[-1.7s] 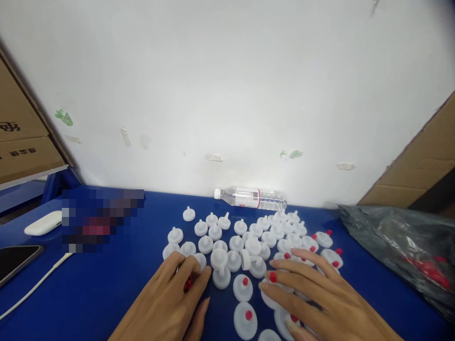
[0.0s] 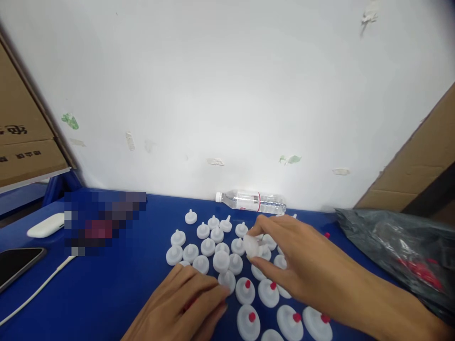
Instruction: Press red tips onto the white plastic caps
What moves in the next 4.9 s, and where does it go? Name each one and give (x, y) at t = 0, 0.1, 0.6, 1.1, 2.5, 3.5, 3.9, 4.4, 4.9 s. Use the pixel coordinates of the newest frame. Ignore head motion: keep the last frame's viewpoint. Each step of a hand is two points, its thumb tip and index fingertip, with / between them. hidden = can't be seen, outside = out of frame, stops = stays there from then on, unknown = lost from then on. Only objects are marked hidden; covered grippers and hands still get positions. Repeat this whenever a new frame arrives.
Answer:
white plastic cap: (250, 246) (250, 249) (233, 262) (232, 270) (281, 229) hidden hidden hidden hidden
white plastic cap: (255, 248) (255, 248) (255, 248) (255, 248) (255, 248) (255, 248) (260, 249) (257, 266) (243, 290)
small red tip: hidden hidden (211, 278) (209, 277) (271, 233) hidden hidden hidden hidden
left hand: (219, 297)/(230, 294) (220, 297)/(229, 293) (209, 281)/(220, 270) (204, 281)/(219, 269) (199, 277)/(204, 277) (200, 284)/(203, 295) (204, 287)/(211, 301) (216, 293)/(220, 293) (212, 288)/(229, 275)
right hand: (255, 257)/(248, 237) (255, 262)/(242, 227) (233, 284)/(224, 254) (229, 289)/(223, 265) (279, 232)/(273, 231) (269, 249)/(265, 253) (256, 258)/(255, 253) (256, 277)/(231, 268) (257, 313)/(224, 284)

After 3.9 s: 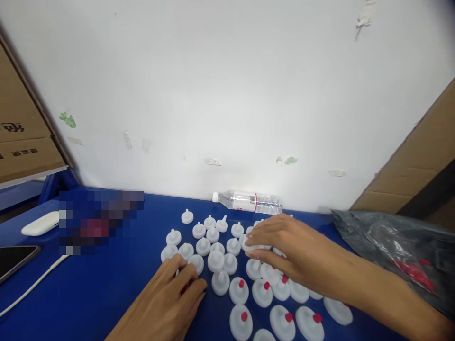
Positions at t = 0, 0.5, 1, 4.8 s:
white plastic cap: (254, 249) (250, 265) (236, 289) (229, 301)
small red tip: hidden hidden (210, 287) (214, 310)
left hand: (197, 286)/(204, 301) (208, 292)/(212, 292) (204, 287)/(222, 275) unknown
right hand: (249, 258)/(249, 253) (248, 276)/(224, 267) (249, 312)/(217, 283) (252, 323)/(248, 336)

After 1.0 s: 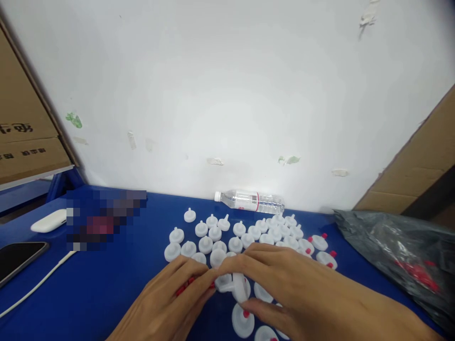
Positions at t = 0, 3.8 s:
white plastic cap: (238, 286) (232, 297)
small red tip: (213, 283) (217, 306)
right hand: (251, 309)/(219, 280) (255, 319)/(250, 331)

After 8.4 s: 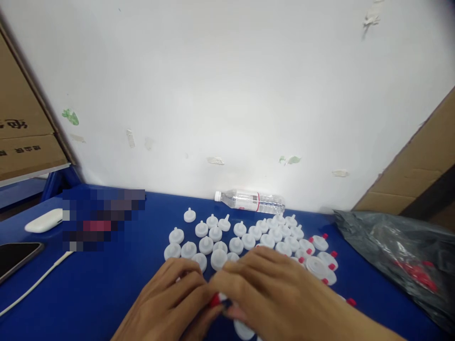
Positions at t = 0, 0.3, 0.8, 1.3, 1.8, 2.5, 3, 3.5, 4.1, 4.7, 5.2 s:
white plastic cap: (226, 299) (263, 250) (253, 262) hidden hidden (252, 268) (252, 268) (252, 268) (252, 268) (252, 268) hidden
white plastic cap: (219, 259) (219, 259) (219, 259) (219, 259) (221, 262) (237, 258) (237, 260) (229, 276) (223, 287) (222, 296) (208, 265)
small red tip: (215, 299) (255, 250) (252, 253) hidden hidden (257, 258) (257, 258) (257, 258) (257, 258) (257, 258) hidden
small red tip: hidden hidden hidden hidden hidden hidden hidden (208, 282) (205, 284) (203, 299) hidden
left hand: (211, 296)/(220, 301) (204, 280)/(210, 287) (201, 281)/(207, 285) (195, 277)/(202, 276) (192, 285)/(196, 287) (192, 288)/(197, 294) (200, 284)/(203, 294) (206, 285)/(214, 275) (209, 287)/(214, 278) (204, 296)/(204, 312) (195, 270)/(214, 261)
right hand: (235, 292)/(217, 290) (252, 257)/(253, 251) (247, 263)/(248, 262) (232, 300)/(214, 268) (231, 297)/(212, 266) (236, 267)/(224, 252) (237, 273)/(222, 254) (235, 288)/(215, 263) (229, 293)/(212, 281) (229, 306)/(226, 326) (237, 273)/(227, 262)

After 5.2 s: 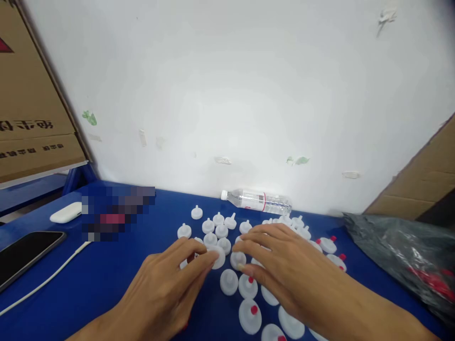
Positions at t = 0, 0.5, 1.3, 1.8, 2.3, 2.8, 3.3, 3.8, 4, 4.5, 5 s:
white plastic cap: (216, 257) (216, 276) stops
white plastic cap: (229, 281) (231, 270) (240, 261) (239, 262) (240, 263) (240, 266) (240, 269) (235, 282) (232, 285) (231, 282) (226, 283)
left hand: (203, 263)/(221, 255) (207, 276)/(223, 267) (175, 288)/(201, 283) (176, 287)/(202, 279) (195, 277)/(205, 284) (205, 269)/(215, 264) (207, 269)/(216, 272) (208, 283)/(222, 284) (210, 277)/(221, 276) (213, 287)/(216, 301) (215, 286)/(221, 287)
right hand: (243, 267)/(233, 257) (234, 289)/(233, 287) (244, 274)/(220, 247) (244, 272)/(221, 251) (241, 272)/(222, 258) (240, 275)/(223, 256) (241, 280)/(220, 258) (236, 289)/(225, 275) (235, 291)/(225, 289) (238, 289)/(227, 299) (228, 300)/(225, 291)

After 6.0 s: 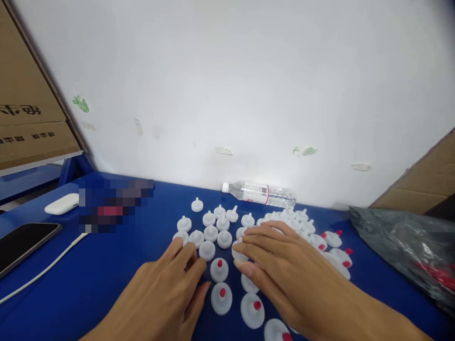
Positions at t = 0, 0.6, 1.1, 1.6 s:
white plastic cap: (240, 252) outside (211, 309) (253, 285)
left hand: (198, 274)/(201, 284) (201, 260)/(202, 271) (200, 248)/(203, 257) (200, 251)/(208, 248)
right hand: (242, 262)/(239, 267) (217, 337)/(210, 330) (195, 316)/(196, 300) (248, 287)/(237, 276)

